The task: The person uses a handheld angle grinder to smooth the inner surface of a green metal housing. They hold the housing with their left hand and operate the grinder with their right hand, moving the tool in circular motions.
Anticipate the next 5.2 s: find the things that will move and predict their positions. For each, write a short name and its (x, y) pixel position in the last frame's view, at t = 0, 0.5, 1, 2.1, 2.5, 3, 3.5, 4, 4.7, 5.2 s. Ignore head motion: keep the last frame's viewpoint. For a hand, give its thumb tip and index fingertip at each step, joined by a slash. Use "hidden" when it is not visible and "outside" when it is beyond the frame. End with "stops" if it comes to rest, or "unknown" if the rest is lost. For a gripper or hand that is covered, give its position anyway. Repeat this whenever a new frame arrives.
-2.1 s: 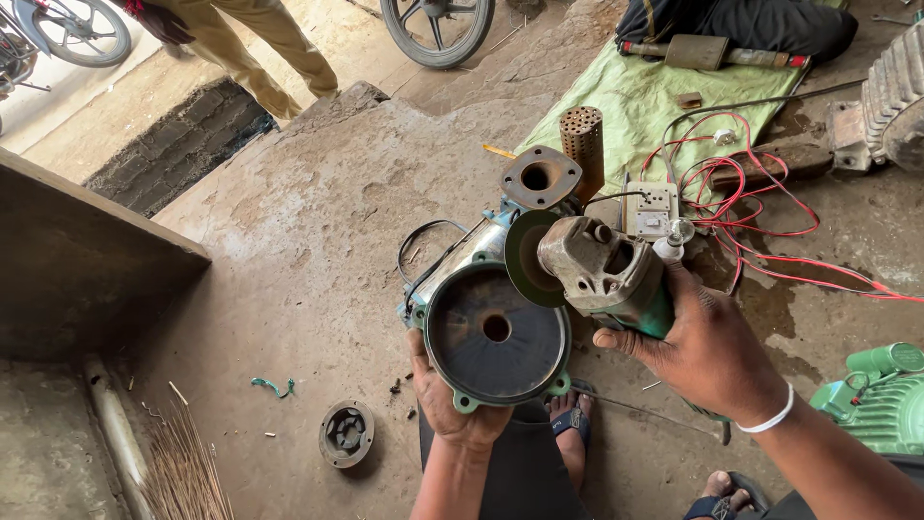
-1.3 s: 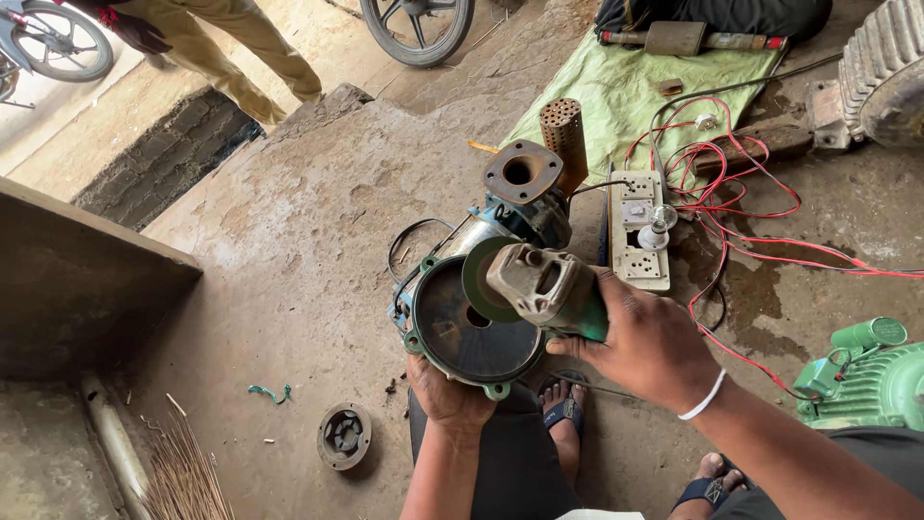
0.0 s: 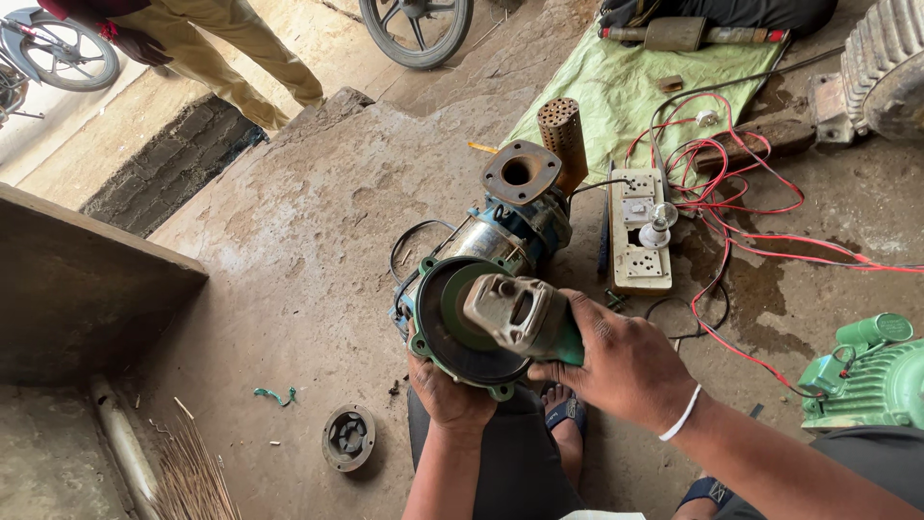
green angle grinder: (531, 319) (531, 320) (536, 315) (530, 337) (534, 323) (528, 329) (529, 335) (528, 351) (533, 348) (531, 360)
left hand: (420, 319)/(454, 295) (424, 321)/(454, 297) (409, 328)/(450, 298) (408, 323)/(453, 296) (411, 323)/(453, 292) (411, 324)/(451, 297) (412, 323)/(453, 297) (410, 323)/(450, 299) (417, 334)/(441, 302) (417, 341)/(443, 304)
right hand: (532, 376)/(566, 288) (531, 376)/(564, 288) (536, 369)/(567, 280) (537, 394)/(559, 303) (536, 381)/(562, 291) (534, 386)/(558, 294) (535, 394)/(557, 299) (540, 403)/(555, 307) (555, 402)/(564, 297) (553, 412)/(559, 307)

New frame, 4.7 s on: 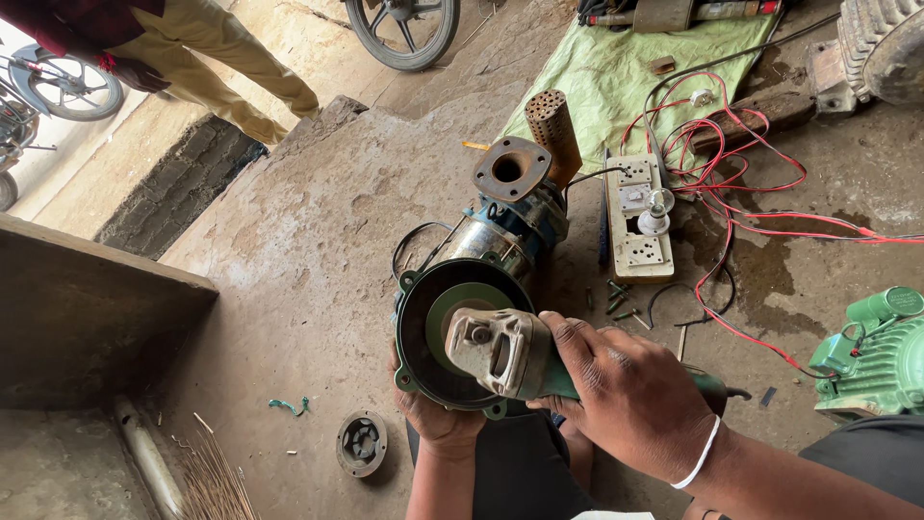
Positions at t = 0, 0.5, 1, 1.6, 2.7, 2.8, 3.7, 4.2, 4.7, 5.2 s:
green angle grinder: (520, 355) (518, 368) (518, 367) (514, 362) (520, 340) (534, 317) (530, 309) (529, 303) (530, 313) (529, 315)
right hand: (546, 410)/(548, 301) (545, 420)/(544, 312) (544, 418)/(544, 316) (532, 416)/(541, 309) (526, 397)/(548, 304) (532, 374)/(560, 288) (532, 364)/(564, 278) (532, 360)/(563, 279) (531, 367)/(560, 279) (528, 370)/(563, 281)

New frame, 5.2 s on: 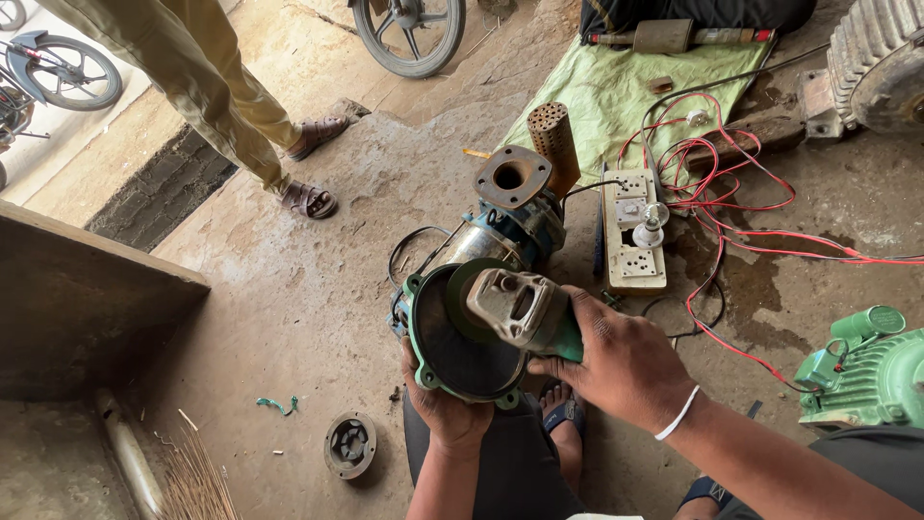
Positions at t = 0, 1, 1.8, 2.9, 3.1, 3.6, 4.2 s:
green angle grinder: (531, 313) (522, 339) (531, 331) (528, 329) (522, 328) stops
right hand: (529, 367)/(565, 282) (529, 398)/(548, 304) (536, 391)/(559, 298) (529, 387)/(555, 296) (524, 388)/(552, 299) (523, 393)/(550, 305) (522, 394)/(541, 305)

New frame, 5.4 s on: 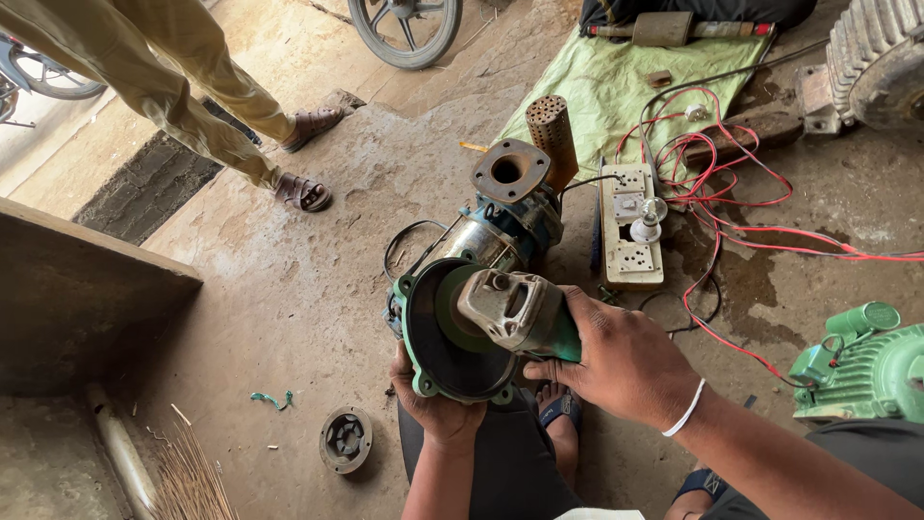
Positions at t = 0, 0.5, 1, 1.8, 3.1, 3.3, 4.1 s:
green angle grinder: (525, 316) (714, 237) (699, 228) (565, 292) (541, 344) (552, 322) (543, 340)
round green metal housing: (461, 331) (431, 328) (509, 328) (499, 327) (487, 327) stops
left hand: (401, 346)/(432, 315) (356, 350)/(395, 301) (441, 329)/(463, 306) (431, 320)/(473, 292) (423, 326)/(469, 299) stops
right hand: (527, 375)/(550, 290) (679, 282)/(721, 221) (667, 291)/(711, 220) (570, 345)/(604, 261) (553, 396)/(574, 301) (558, 380)/(582, 288) (554, 396)/(573, 299)

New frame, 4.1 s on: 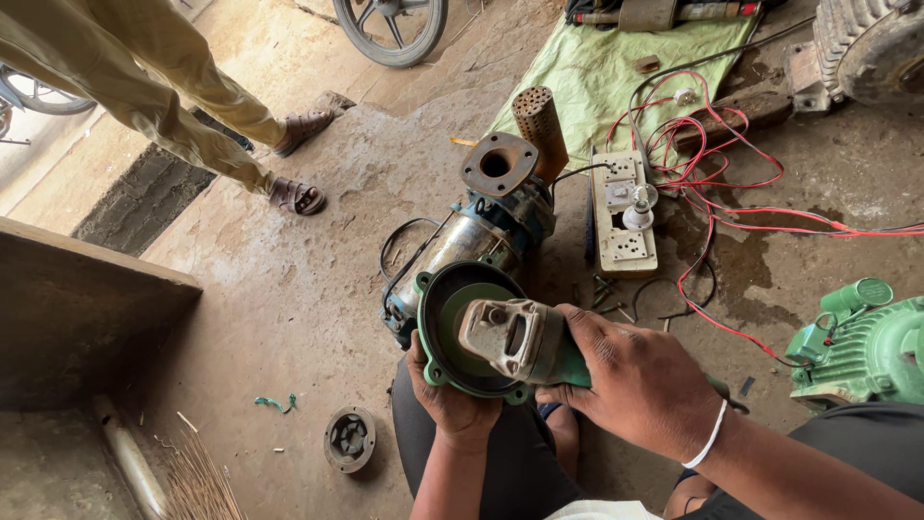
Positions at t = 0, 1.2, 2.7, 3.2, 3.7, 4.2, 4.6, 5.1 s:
green angle grinder: (531, 342) (528, 351) (531, 338) (534, 336) (541, 329) (528, 338) (616, 249) (557, 292)
round green metal housing: (479, 329) (477, 331) (473, 330) (472, 331) (473, 331) (474, 331) (440, 314) (461, 326)
left hand: (414, 333)/(455, 305) (411, 337)/(448, 310) (413, 342)/(446, 313) (411, 341)/(445, 312) (414, 344)/(444, 316) (416, 345)/(448, 321) (378, 353)/(409, 305) (390, 335)/(433, 300)
right hand: (544, 398)/(560, 299) (541, 407)/(556, 306) (541, 395)/(562, 300) (543, 391)/(563, 300) (545, 386)/(568, 293) (540, 395)/(558, 302) (609, 315)/(649, 237) (565, 351)/(591, 266)

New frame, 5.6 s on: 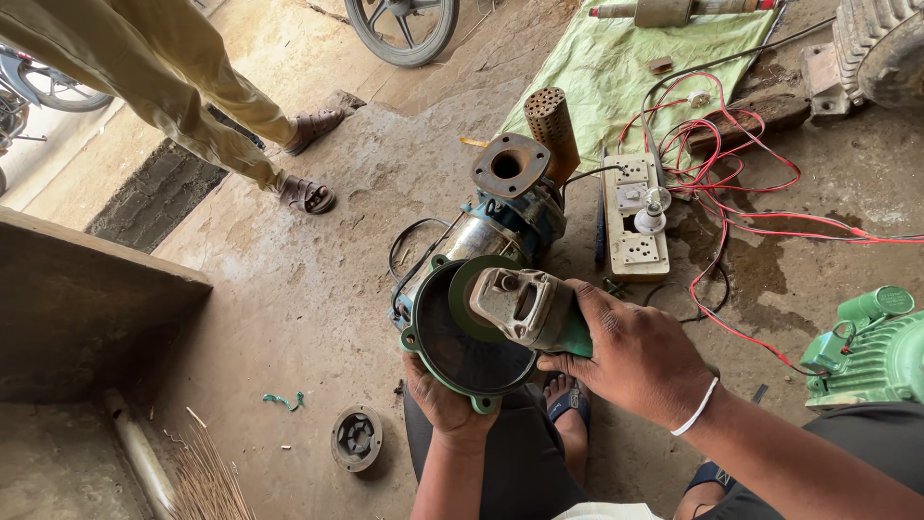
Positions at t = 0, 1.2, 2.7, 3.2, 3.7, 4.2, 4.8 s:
green angle grinder: (539, 312) (539, 326) (532, 343) (540, 334) (529, 345) (524, 348) (535, 340)
left hand: (411, 332)/(443, 300) (419, 334)/(440, 310) (422, 339)/(433, 317) stops
right hand: (545, 366)/(569, 277) (547, 380)/(569, 290) (543, 399)/(562, 304) (548, 393)/(567, 297) (541, 403)/(558, 305) (536, 405)/(554, 303) (545, 401)/(563, 300)

